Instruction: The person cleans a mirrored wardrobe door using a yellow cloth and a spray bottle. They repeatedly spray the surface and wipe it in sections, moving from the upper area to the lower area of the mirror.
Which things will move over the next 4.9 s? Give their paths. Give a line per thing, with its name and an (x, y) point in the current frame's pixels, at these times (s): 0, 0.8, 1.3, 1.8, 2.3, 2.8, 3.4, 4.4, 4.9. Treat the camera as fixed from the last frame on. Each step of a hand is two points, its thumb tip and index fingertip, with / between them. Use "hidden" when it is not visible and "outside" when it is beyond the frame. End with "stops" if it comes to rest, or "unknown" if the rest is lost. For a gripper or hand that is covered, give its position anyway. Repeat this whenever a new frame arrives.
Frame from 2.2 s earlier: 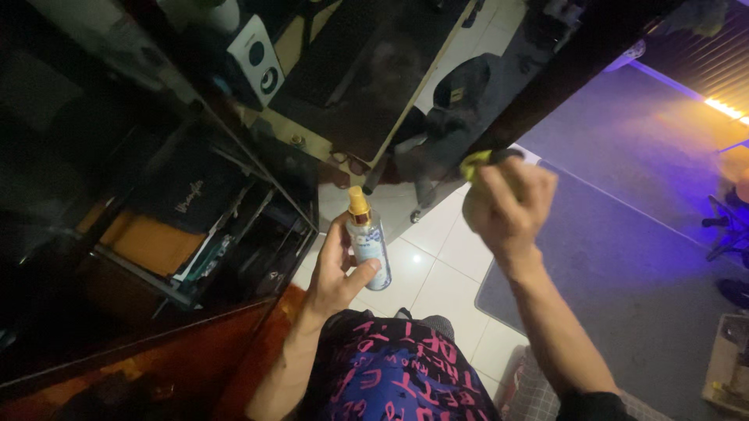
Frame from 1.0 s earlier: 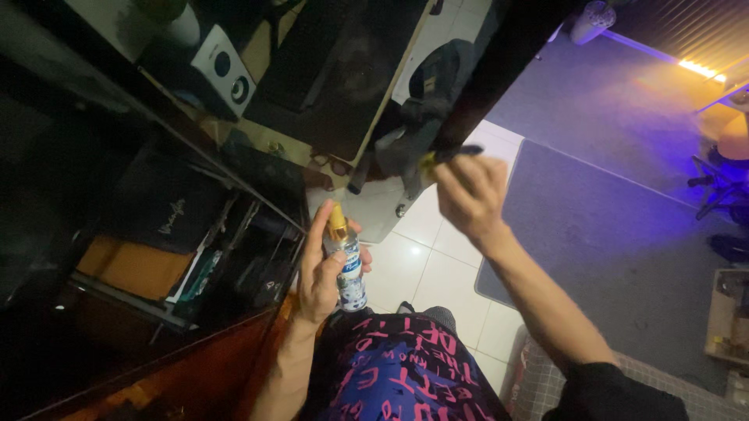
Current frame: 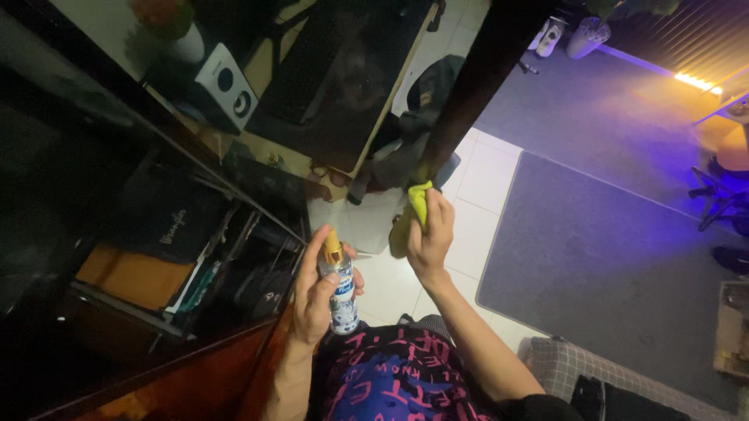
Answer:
yellow cloth: (413, 213) (507, 100) (420, 208) (400, 239) (403, 233) (474, 123) (413, 212) (414, 200) (435, 175)
left hand: (334, 278)/(326, 228) (333, 281)/(328, 231) (335, 279)/(328, 231) (336, 280)/(328, 234) (334, 284)/(327, 238) (332, 284)/(326, 237) (329, 285)/(321, 238) (342, 284)/(335, 240) (347, 285)/(343, 239)
right hand: (420, 216)/(430, 188) (560, 62)/outside (435, 210)/(448, 177) (409, 236)/(413, 217) (415, 226)/(422, 207) (500, 95)/(534, 57) (415, 210)/(419, 202) (419, 205)/(417, 196) unknown

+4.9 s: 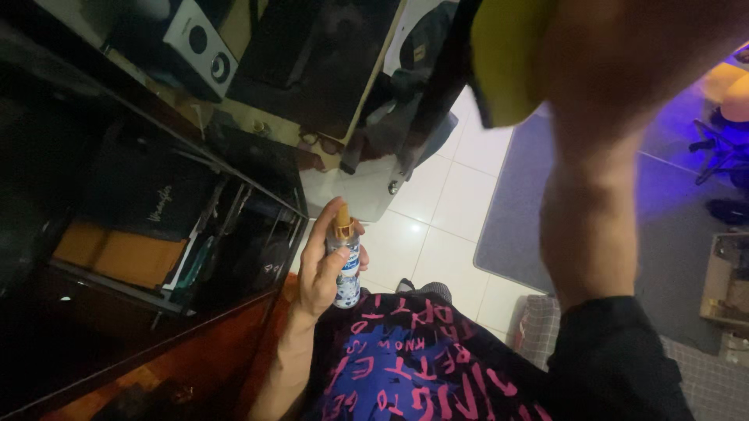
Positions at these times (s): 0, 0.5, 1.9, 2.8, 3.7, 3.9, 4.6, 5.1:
small spray bottle with gold cap: (345, 258) (345, 259) (346, 255) (340, 225) (346, 252) (348, 256) stops
yellow cloth: (443, 128) (500, 66) (416, 166) outside (466, 94) (442, 136) (406, 192) (405, 193)
left hand: (346, 252)/(340, 201) (344, 252)/(340, 202) (346, 242)/(339, 195) (339, 224)/(330, 172) (345, 244)/(339, 195) (347, 249)/(342, 201) stops

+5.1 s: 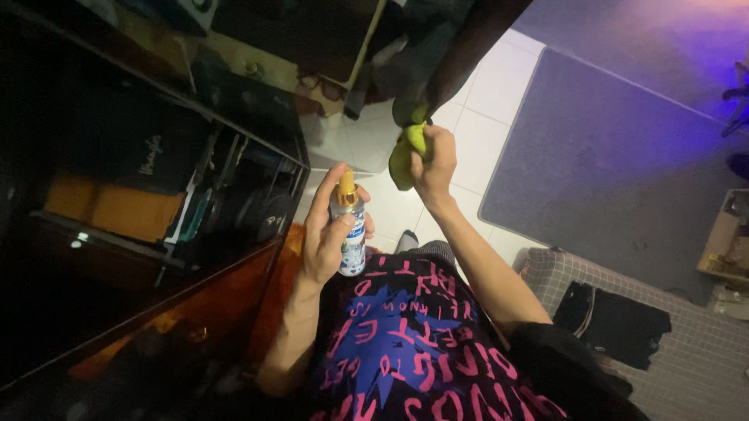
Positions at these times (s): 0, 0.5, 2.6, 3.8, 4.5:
yellow cloth: (408, 152) (416, 141) hidden (469, 50) (429, 117)
left hand: (350, 217)/(341, 166) (348, 220)/(341, 168) (347, 138)/(343, 100) (350, 206)/(344, 154) (354, 210)/(347, 159)
right hand: (418, 151)/(427, 132) (431, 135)/(442, 111) unknown

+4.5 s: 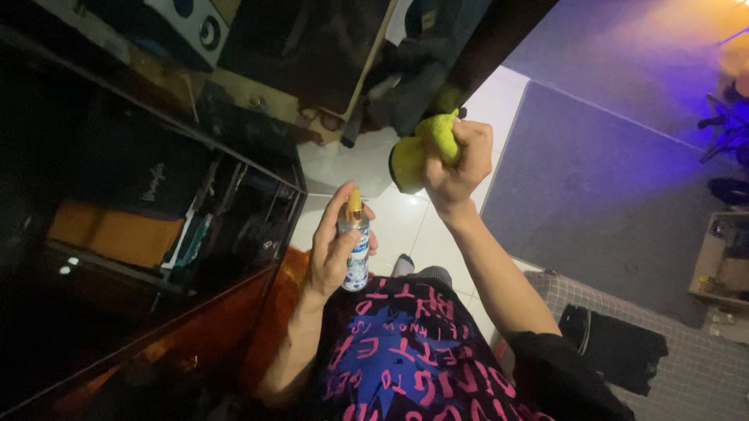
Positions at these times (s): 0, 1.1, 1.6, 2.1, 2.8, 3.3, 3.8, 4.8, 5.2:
small spray bottle with gold cap: (355, 242) (356, 244) (354, 244) (352, 239) (354, 214) (349, 196) (349, 179) (358, 219) (364, 229)
yellow cloth: (425, 150) (412, 173) (410, 167) (435, 132) outside hidden hidden outside (466, 81)
left hand: (356, 233)/(350, 186) (358, 235)/(352, 187) (357, 233)/(351, 185) (355, 225)/(347, 176) (352, 208)/(347, 159) (345, 199)/(338, 150) (351, 177)/(344, 133) (362, 210)/(361, 151) (369, 221)/(368, 164)
right hand: (438, 136)/(453, 127) (423, 166)/(433, 155) (420, 162)/(430, 148) (454, 119)/(468, 100) outside unknown

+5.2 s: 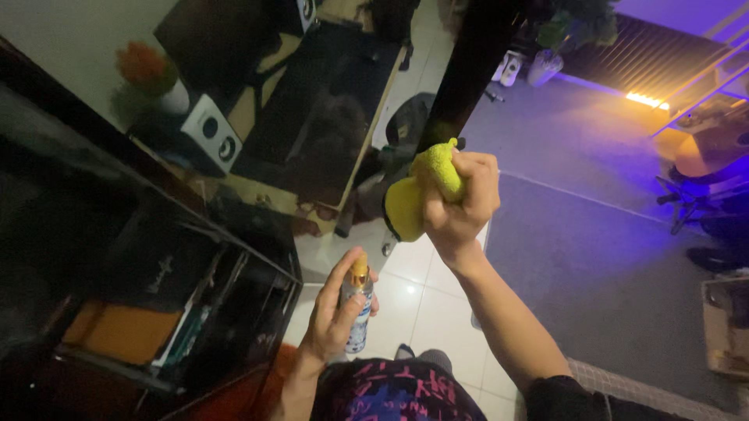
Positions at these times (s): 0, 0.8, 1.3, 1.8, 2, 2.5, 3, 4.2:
small spray bottle with gold cap: (357, 305) (360, 311) (353, 310) (339, 314) (334, 313) (322, 310) (344, 307) (356, 417)
yellow cloth: (423, 187) (398, 237) (399, 246) (404, 248) (407, 254) (412, 295) (399, 285) (353, 338)
left hand: (361, 298)/(358, 250) (365, 307)/(363, 260) (357, 307)/(357, 262) (343, 311)/(348, 266) (337, 311)/(345, 266) (326, 308)/(334, 264) (348, 301)/(345, 261) (352, 406)/(307, 390)
right hand: (432, 170)/(450, 158) (412, 230)/(420, 217) (411, 236)/(417, 228) (416, 242)/(426, 228) (419, 244)/(430, 230) (424, 275)/(419, 265) (423, 278)/(402, 250) (358, 317)/(322, 330)

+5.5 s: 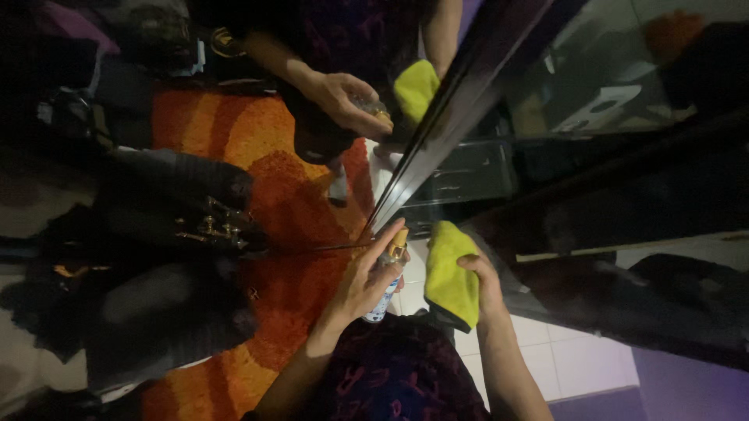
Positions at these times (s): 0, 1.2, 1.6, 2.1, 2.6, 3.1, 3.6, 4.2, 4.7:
small spray bottle with gold cap: (386, 278) (428, 240) (424, 238) (418, 234) (404, 236) (405, 233) (405, 235) stops
yellow cloth: (451, 275) (475, 238) (472, 240) (555, 157) (466, 138) (497, 145) (539, 127) (455, 133) (585, 131)
left hand: (398, 268)/(401, 221) (446, 230)/(433, 199) (441, 232)/(434, 201) (435, 234)/(425, 200) (422, 233)/(407, 201) (423, 231)/(406, 200) (424, 233)/(407, 202) stops
right hand: (464, 263)/(444, 237) (483, 218)/(450, 209) (481, 224)/(451, 209) (563, 160)/(584, 132) (468, 153)/(481, 128) (500, 155)/(517, 128) (528, 137)/(566, 102) (460, 163)/(470, 125) (589, 137)/(617, 95)

